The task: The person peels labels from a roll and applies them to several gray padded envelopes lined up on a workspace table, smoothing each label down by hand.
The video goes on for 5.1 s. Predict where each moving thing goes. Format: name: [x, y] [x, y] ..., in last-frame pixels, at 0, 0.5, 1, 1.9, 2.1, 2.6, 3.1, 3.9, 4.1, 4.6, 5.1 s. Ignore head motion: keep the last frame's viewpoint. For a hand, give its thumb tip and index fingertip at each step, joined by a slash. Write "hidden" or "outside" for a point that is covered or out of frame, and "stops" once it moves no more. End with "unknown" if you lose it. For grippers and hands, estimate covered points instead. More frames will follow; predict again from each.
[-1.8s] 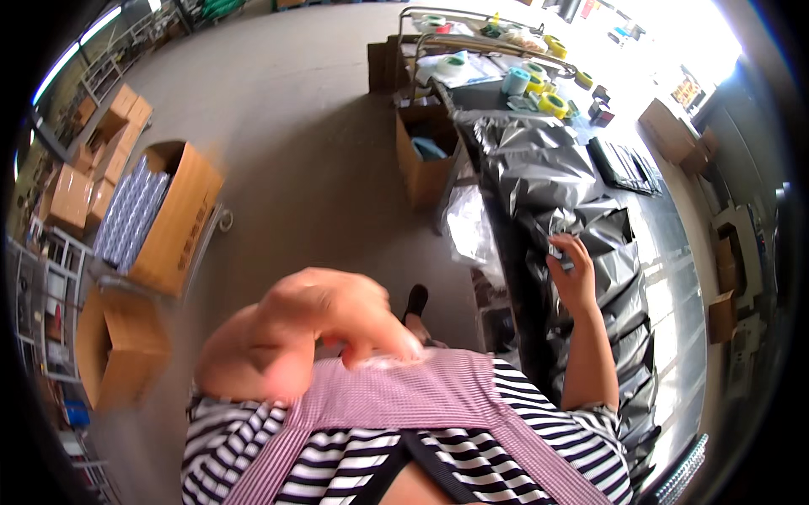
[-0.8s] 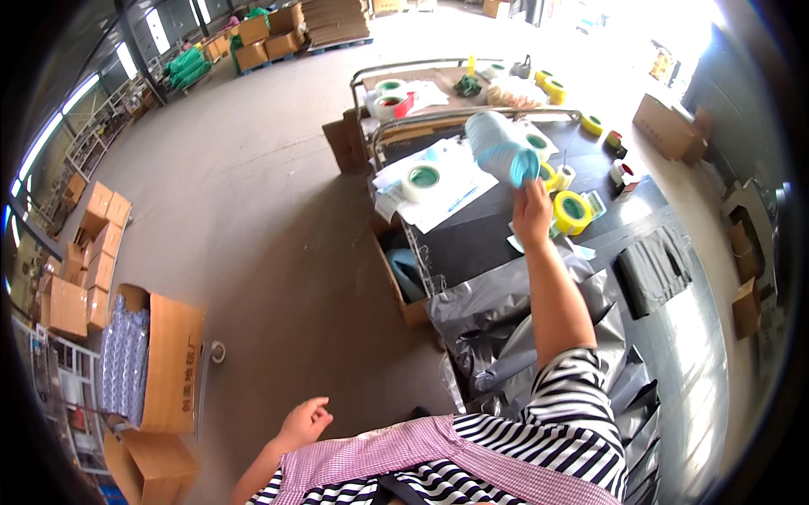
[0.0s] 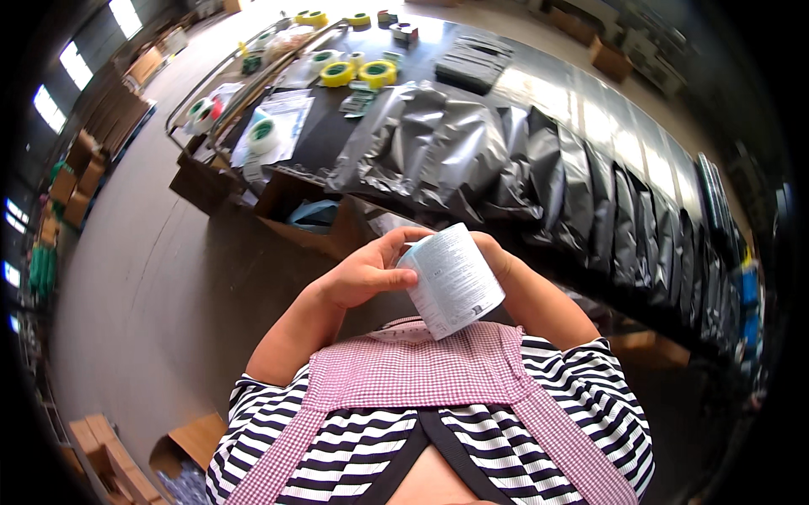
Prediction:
roll of white labels on blue backing: [450, 280] [638, 299] [659, 289] [675, 333] [707, 371] [729, 425] [715, 426] [746, 379] [750, 371] [743, 360] [745, 355]
white printed label: hidden hidden hidden hidden hidden hidden [694, 434] [731, 414] [750, 371] [745, 354] [738, 337]
left hand: [411, 275]/[432, 236] [528, 292]/[519, 271] [565, 292]/[549, 270] [599, 332]/[597, 320] [631, 355]/[631, 344] [673, 417]/[680, 408] [678, 428]/[681, 421] [718, 384]/[719, 379] [724, 377]/[725, 372] [726, 371]/[725, 363] [729, 367]/[727, 359]
right hand: [445, 238]/[418, 253] [535, 263]/[513, 265] [563, 261]/[546, 259] [645, 342]/[641, 317] [640, 374]/[662, 355] [686, 420]/[690, 417] [691, 439]/[686, 438] [727, 426]/[728, 422] [748, 377]/[749, 372] unknown

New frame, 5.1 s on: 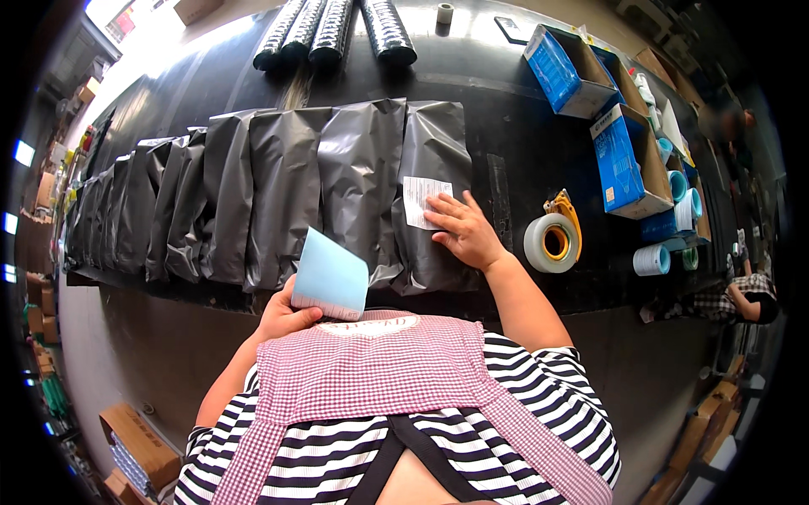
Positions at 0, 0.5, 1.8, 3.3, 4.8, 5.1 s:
roll of white labels on blue backing: [329, 283] [335, 275] [355, 248] [345, 248] [395, 291] [397, 295]
gray padded envelope: [436, 194] [436, 193] [490, 191] stops
white printed label: [427, 203] [423, 193] [491, 202] stops
left hand: [321, 314]/[325, 290] [323, 299]/[329, 276] [353, 281]/[359, 262] [352, 279]/[352, 261] [376, 314]/[379, 300] [379, 319]/[381, 307]
right hand: [437, 233]/[432, 217] [410, 213]/[405, 187] [383, 271]/[351, 250] [365, 256]/[363, 236] [370, 240]/[367, 222] [349, 213]/[343, 186]

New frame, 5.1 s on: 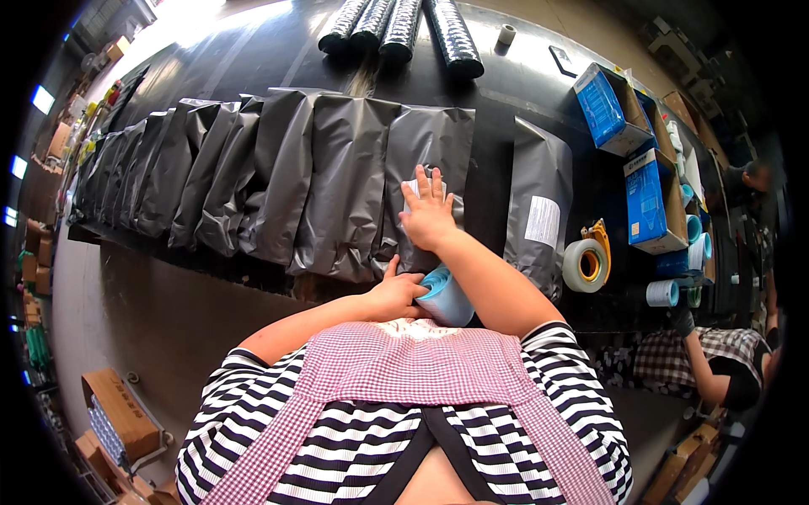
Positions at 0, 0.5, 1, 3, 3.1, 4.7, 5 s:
roll of white labels on blue backing: [444, 295] [419, 293] [337, 269] [363, 283] [363, 282] [273, 230] [267, 232]
gray padded envelope: [429, 186] [452, 189] [467, 191] stops
white printed label: [422, 198] [454, 189] [473, 201] stops
white printed label: hidden hidden hidden [331, 190] [330, 189] [389, 189] [389, 189]
left hand: [424, 317]/[425, 306] [393, 320]/[387, 302] [326, 258]/[341, 246] [337, 303]/[351, 292] [337, 303]/[352, 292] [271, 258]/[283, 249] [267, 256]/[278, 251]
right hand: [407, 210]/[404, 182] [444, 215]/[440, 188] [368, 310]/[339, 296] [345, 223]/[340, 205] [345, 226]/[340, 207] [275, 258]/[267, 224] [272, 256]/[268, 230]

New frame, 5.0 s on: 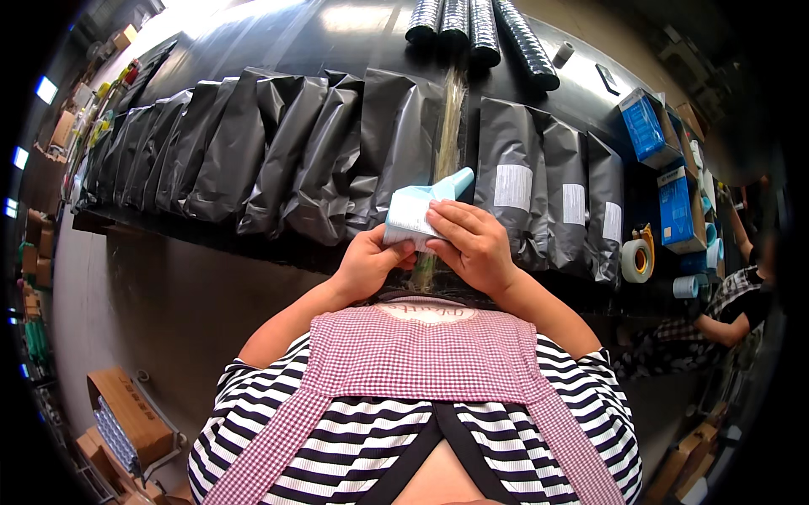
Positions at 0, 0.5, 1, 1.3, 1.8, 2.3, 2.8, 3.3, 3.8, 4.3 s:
roll of white labels on blue backing: [417, 218] [444, 230] [454, 253] [451, 255] [452, 254] [444, 251] [403, 268] [341, 242] [321, 220] [347, 228]
gray padded envelope: [399, 148] [399, 148] [391, 165] [388, 164] [389, 163] [387, 168] [452, 150] [443, 150] stops
white printed label: hidden [531, 163] [408, 166] [393, 173] [394, 177] [396, 171] [470, 167] [456, 174] stops
left hand: [410, 244]/[416, 239] [415, 259]/[414, 247] [434, 278]/[429, 268] [431, 279]/[424, 270] [433, 279]/[425, 269] [436, 281]/[432, 268] [388, 292]/[389, 270] [305, 225]/[345, 227] [322, 255]/[330, 245] [340, 261]/[346, 252]
right hand: [431, 244]/[432, 215] [562, 159]/[547, 167] [417, 191]/[415, 168] [403, 202]/[397, 180] [404, 207]/[399, 186] [390, 201]/[387, 172] [442, 197]/[446, 175] [385, 283]/[343, 256] [345, 251]/[331, 220] [365, 251]/[357, 219]

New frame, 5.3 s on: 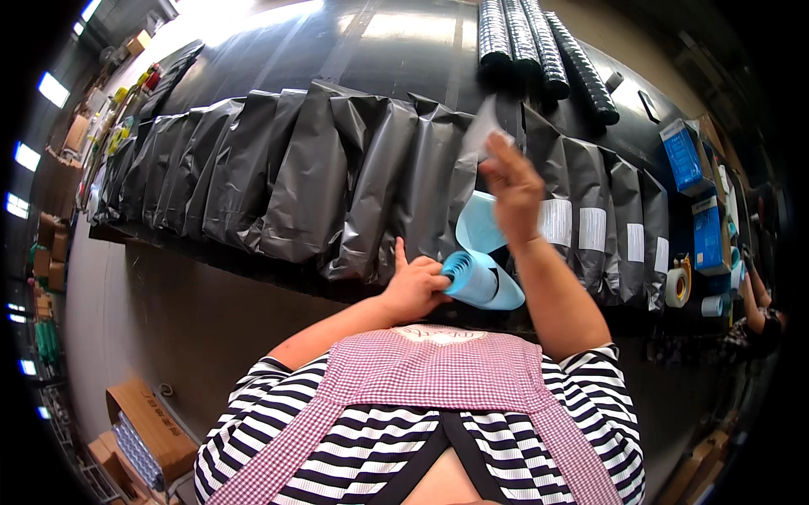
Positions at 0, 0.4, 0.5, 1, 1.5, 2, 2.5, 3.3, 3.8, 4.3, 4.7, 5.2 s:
roll of white labels on blue backing: [478, 280] [464, 292] [463, 295] [467, 296] [430, 300] [327, 264] [116, 321] [263, 290] [272, 290] [260, 254] [257, 195] [388, 192]
gray padded envelope: [432, 183] [428, 194] [430, 188] [430, 188] [447, 180] [475, 191] stops
white printed label: [482, 133] [425, 192] [421, 199] [419, 202] [452, 177] [461, 186] [473, 198] stops
white printed label: hidden hidden hidden hidden hidden hidden hidden hidden hidden [269, 218] [395, 150] [435, 190]
left hand: [443, 301]/[441, 292] [443, 309]/[444, 298] [442, 309]/[443, 298] [442, 309]/[441, 297] [410, 324]/[404, 309] [276, 253]/[317, 242] [106, 332]/[116, 277] [266, 309]/[272, 292] [294, 316]/[288, 296] [262, 279]/[257, 261] [240, 216]/[259, 201] [358, 196]/[377, 192]
right hand: [486, 167]/[492, 142] [427, 221]/[424, 197] [424, 226]/[422, 203] [421, 230]/[420, 208] [429, 206]/[433, 187] [453, 184]/[451, 150] [341, 249]/[334, 243] [305, 315]/[269, 309] [300, 316]/[277, 293] [310, 193]/[311, 204] [434, 174]/[423, 155] [456, 208]/[425, 189]

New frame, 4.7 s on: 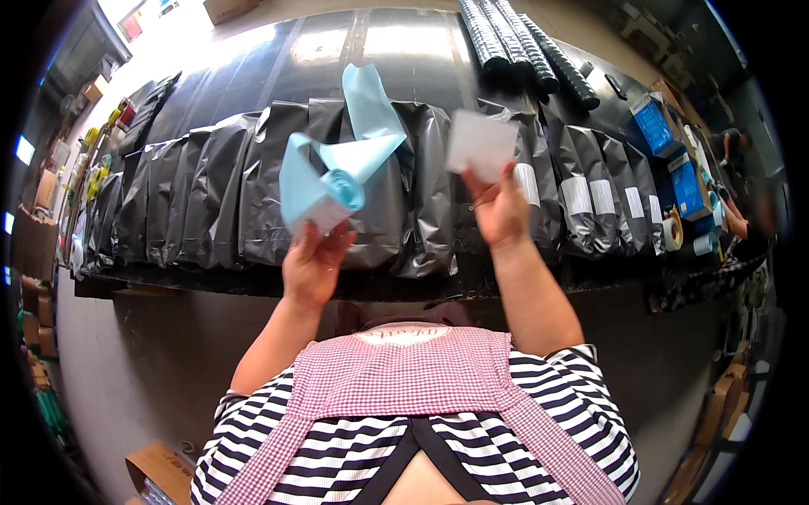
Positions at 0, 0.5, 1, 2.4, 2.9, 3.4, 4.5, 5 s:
roll of white labels on blue backing: [326, 202] [447, 189] [385, 158] [305, 186] [291, 204] [326, 234] [298, 229] [256, 190]
gray padded envelope: [429, 189] [429, 189] [429, 189] [429, 189] [453, 180] [450, 171] stops
white printed label: [480, 145] [495, 184] [527, 133] [452, 194] [467, 179] stops
white printed label: hidden hidden hidden hidden hidden hidden [335, 138] [382, 179]
left hand: [312, 226]/[325, 209] [423, 195]/[432, 191] [360, 182]/[382, 160] [275, 216]/[288, 185] [258, 237]/[278, 203] [310, 249]/[326, 234] [294, 254]/[295, 252] [244, 211]/[255, 207]
right hand: [518, 164]/[493, 150] [512, 195]/[478, 182] [556, 143]/[530, 137] [443, 222]/[443, 197] [456, 198]/[449, 181] [368, 244]/[334, 232] [376, 119]/[365, 128] [387, 207]/[384, 188]

